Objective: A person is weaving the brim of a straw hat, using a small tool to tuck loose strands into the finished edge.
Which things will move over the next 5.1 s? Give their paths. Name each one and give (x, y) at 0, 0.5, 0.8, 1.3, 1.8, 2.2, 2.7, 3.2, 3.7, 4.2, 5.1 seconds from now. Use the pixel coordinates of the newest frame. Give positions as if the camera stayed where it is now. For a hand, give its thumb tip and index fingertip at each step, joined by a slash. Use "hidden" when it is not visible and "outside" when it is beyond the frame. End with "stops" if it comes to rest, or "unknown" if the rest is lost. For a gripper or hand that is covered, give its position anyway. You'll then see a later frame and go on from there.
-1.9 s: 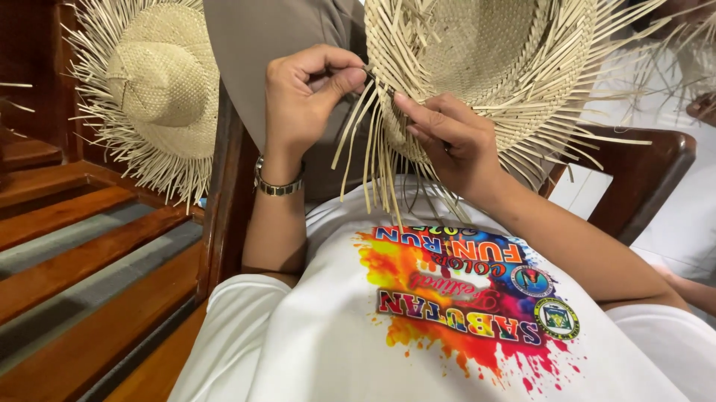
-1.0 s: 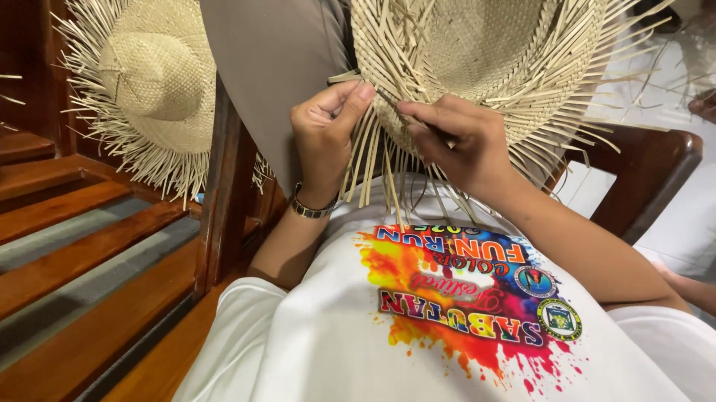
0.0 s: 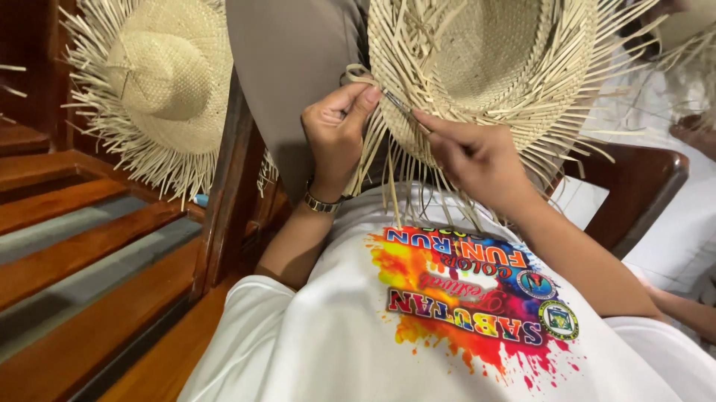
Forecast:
fringed woven straw hat: (483, 61) (477, 66) (475, 65) (475, 63) (476, 61) (479, 58) (473, 59) (471, 52) (467, 52) (471, 55) (475, 56)
thin metal weaving tool: (405, 109) (434, 141) (439, 144) (458, 147) (484, 87) (454, 94) (464, 88) (401, 85) (390, 84) (391, 83) (390, 77)
left hand: (376, 83)/(380, 80) (374, 89)/(372, 76) (372, 88)/(363, 70) (368, 76)/(372, 71) (366, 74)/(375, 76) (363, 60)/(365, 53) (362, 49)/(372, 58) (367, 70)/(371, 65) (366, 68)/(372, 67) (366, 66)/(373, 63) (367, 57)/(376, 66)
right hand: (436, 142)/(419, 117) (454, 166)/(442, 143) (460, 167)/(446, 146) (459, 163)/(455, 140) (471, 116)/(489, 73) (460, 121)/(453, 99) (463, 114)/(456, 90) (431, 126)/(408, 91) (411, 124)/(400, 90) (410, 124)/(403, 90) (437, 128)/(401, 83)

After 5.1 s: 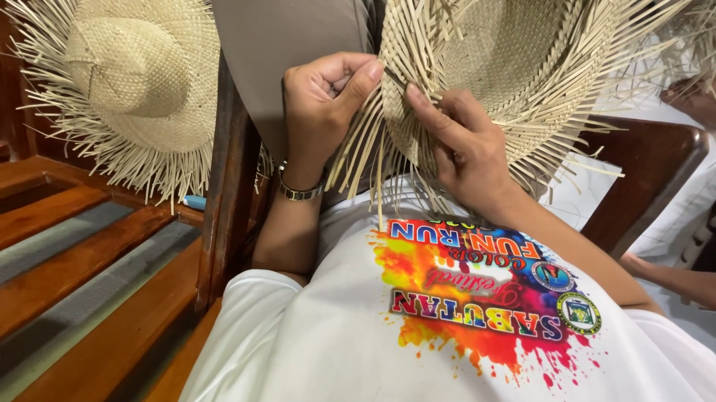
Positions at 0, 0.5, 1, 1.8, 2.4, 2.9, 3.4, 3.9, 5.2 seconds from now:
thin metal weaving tool: (399, 82) (439, 109) (436, 107) (432, 107) (414, 109) stops
left hand: (378, 66)/(385, 72) (382, 65)/(388, 78) (386, 84)/(384, 96) (388, 94)/(388, 98) (387, 92)/(387, 91) (387, 92)/(386, 98) (382, 97)/(392, 91) (381, 98)/(391, 92) (386, 95)/(386, 98)
right hand: (448, 135)/(414, 93) (440, 125)/(441, 109) (430, 114)/(442, 126) (457, 139)/(443, 115) (452, 149)/(428, 117) (449, 145)/(426, 118) (454, 146)/(423, 117) stops

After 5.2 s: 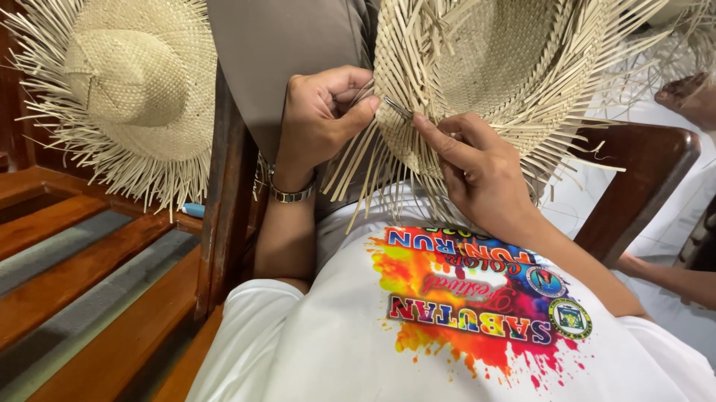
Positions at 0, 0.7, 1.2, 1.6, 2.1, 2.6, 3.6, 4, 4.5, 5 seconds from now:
right hand: (447, 150)/(417, 121) (434, 138)/(415, 119) (430, 132)/(412, 118) (441, 150)/(417, 125) (444, 149)/(419, 122) (428, 139)/(405, 119) (450, 154)/(417, 123) (442, 144)/(419, 126) (430, 140)/(414, 124) (440, 147)/(417, 126)

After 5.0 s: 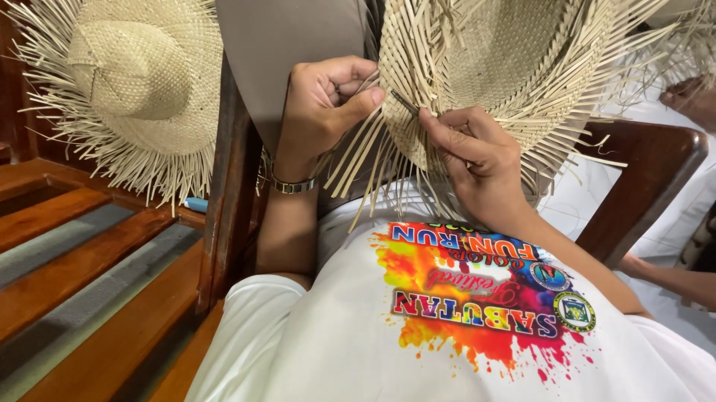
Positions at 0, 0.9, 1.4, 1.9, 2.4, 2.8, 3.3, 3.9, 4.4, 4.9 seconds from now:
left hand: (384, 88)/(382, 97) (384, 84)/(377, 94) (385, 84)/(381, 96) (385, 84)/(382, 94) (381, 84)/(379, 93) (385, 84)/(382, 94) (382, 89)/(381, 102) (381, 94)/(379, 106) (381, 98)/(384, 109) (397, 113)/(394, 120)
right hand: (445, 139)/(422, 117) (450, 139)/(426, 116) (451, 139)/(427, 112) (452, 136)/(424, 113) (444, 127)/(418, 109) (437, 132)/(413, 109) (439, 142)/(418, 118) (428, 139)/(412, 119) (439, 136)/(411, 118) (443, 139)/(423, 126)

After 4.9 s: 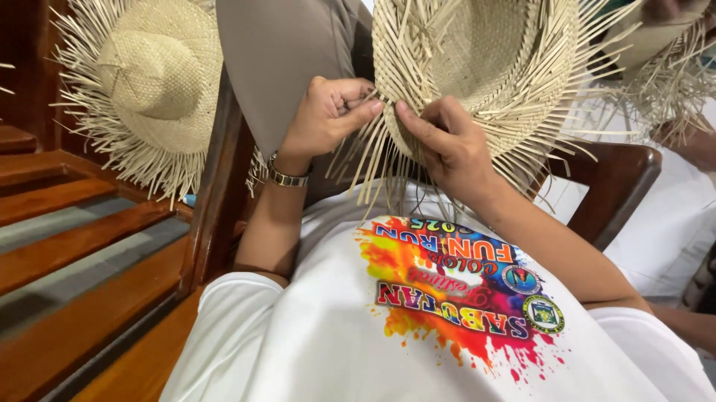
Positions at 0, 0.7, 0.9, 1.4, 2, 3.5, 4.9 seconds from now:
thin metal weaving tool: (390, 103) (396, 104) (397, 107) (401, 108) (407, 111) stops
left hand: (380, 103)/(378, 110) (363, 92)/(365, 97) (360, 95)/(363, 97) (368, 104)/(376, 101) (369, 128)/(376, 133) (385, 88)/(379, 91) (385, 88)/(379, 90)
right hand: (421, 126)/(399, 108) (415, 126)/(408, 107) (423, 125)/(411, 110) (415, 124)/(411, 110) (416, 131)/(414, 109) (422, 138)/(421, 113) (424, 134)/(423, 115)

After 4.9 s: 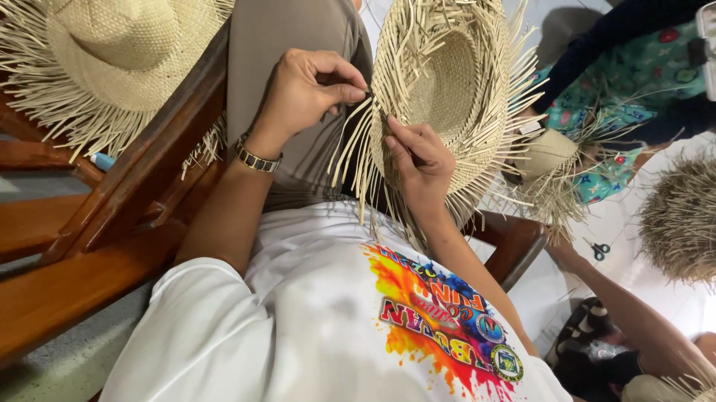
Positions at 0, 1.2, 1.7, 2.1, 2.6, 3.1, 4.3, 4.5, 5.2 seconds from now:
thin metal weaving tool: (384, 115) (381, 115) (379, 118) (370, 125) (371, 130) (365, 125) (397, 137) (399, 139) (396, 105)
left hand: (367, 91)/(363, 89) (364, 87)/(363, 86) (367, 87)/(362, 87) (361, 121)/(355, 119) (357, 106)/(361, 110) (349, 99)/(352, 108) (348, 90)/(344, 76) (347, 88)/(344, 76) (338, 86)/(344, 92)
right hand: (387, 139)/(393, 120) (387, 138)/(390, 121) (382, 141)/(383, 123) (380, 141)/(379, 126) (388, 145)/(381, 133) (380, 153)/(373, 130) (424, 159)/(408, 143) (428, 161)/(410, 146) (403, 130)/(400, 109)

